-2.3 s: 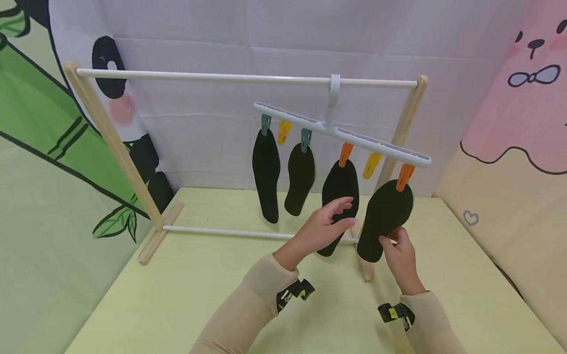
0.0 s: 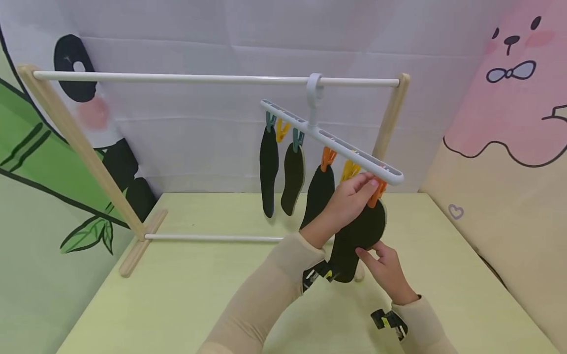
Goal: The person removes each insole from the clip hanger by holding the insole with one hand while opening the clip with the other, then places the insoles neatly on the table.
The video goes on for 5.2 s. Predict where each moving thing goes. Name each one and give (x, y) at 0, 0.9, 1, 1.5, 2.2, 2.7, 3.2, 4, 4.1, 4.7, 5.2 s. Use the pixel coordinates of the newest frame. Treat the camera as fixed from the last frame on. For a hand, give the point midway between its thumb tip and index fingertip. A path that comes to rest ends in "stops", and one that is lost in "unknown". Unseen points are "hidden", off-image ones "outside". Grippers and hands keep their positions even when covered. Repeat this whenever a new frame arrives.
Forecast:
right hand: (350, 247) (352, 246) (353, 247) (350, 245) (342, 245) (345, 245) (353, 235) (360, 226) stops

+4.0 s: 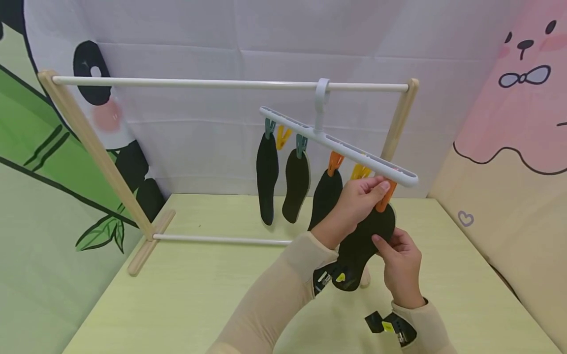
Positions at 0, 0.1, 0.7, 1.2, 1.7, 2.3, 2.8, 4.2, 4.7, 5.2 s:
black insole: (364, 244) (364, 244) (365, 245) (365, 245) (365, 246) (368, 247) (370, 248) (368, 251) (369, 252) (369, 257)

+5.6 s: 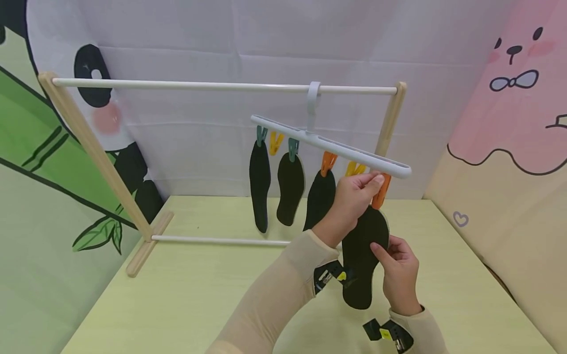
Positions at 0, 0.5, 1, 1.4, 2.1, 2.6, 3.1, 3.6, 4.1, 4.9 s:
black insole: (363, 256) (363, 258) (364, 260) (365, 260) (368, 260) (367, 262) (367, 264) (372, 263) (378, 264) (385, 264)
right hand: (367, 239) (367, 241) (367, 244) (369, 244) (372, 245) (369, 245) (370, 246) (373, 245) (381, 244) (386, 244)

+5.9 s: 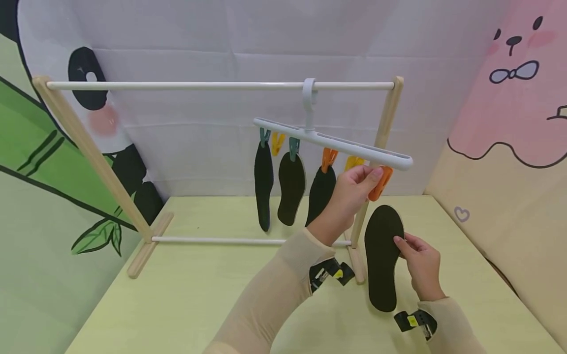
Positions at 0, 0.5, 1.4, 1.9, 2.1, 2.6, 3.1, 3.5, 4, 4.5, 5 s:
black insole: (383, 257) (387, 256) (389, 258) (390, 260) (390, 260) (391, 262) (391, 265) (390, 269) (390, 271) stops
right hand: (386, 232) (392, 233) (395, 235) (396, 237) (396, 237) (395, 238) (393, 241) (392, 244) (393, 247) stops

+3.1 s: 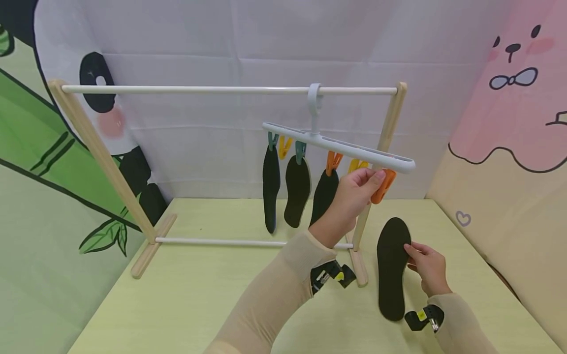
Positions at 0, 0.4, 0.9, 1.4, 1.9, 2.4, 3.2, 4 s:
black insole: (392, 267) (391, 272) (390, 273) (390, 274) (390, 276) (391, 278) (390, 278) (388, 283)
right hand: (395, 243) (393, 246) (394, 249) (393, 252) (394, 253) (393, 256) (393, 258) (392, 262)

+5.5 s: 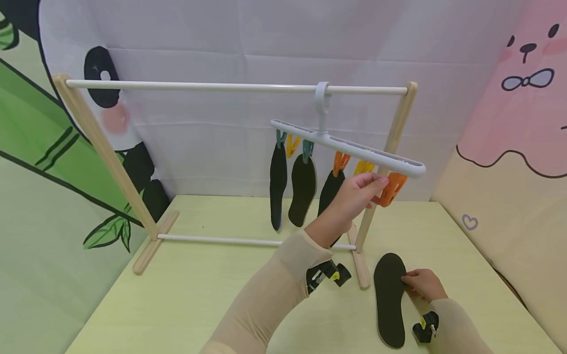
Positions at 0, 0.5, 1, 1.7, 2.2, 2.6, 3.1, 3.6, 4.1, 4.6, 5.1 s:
large black insole: (329, 199) (329, 199) (329, 199) (329, 199) (325, 220) (323, 223) (323, 233) (323, 238) (326, 238) stops
left hand: (379, 183) (376, 187) (364, 193) (321, 177) (317, 174) (315, 172) (320, 165) (327, 163) (331, 161) stops
right hand: (395, 278) (394, 272) (379, 260) (349, 242) (324, 226) (326, 231) (329, 236) (330, 239) stops

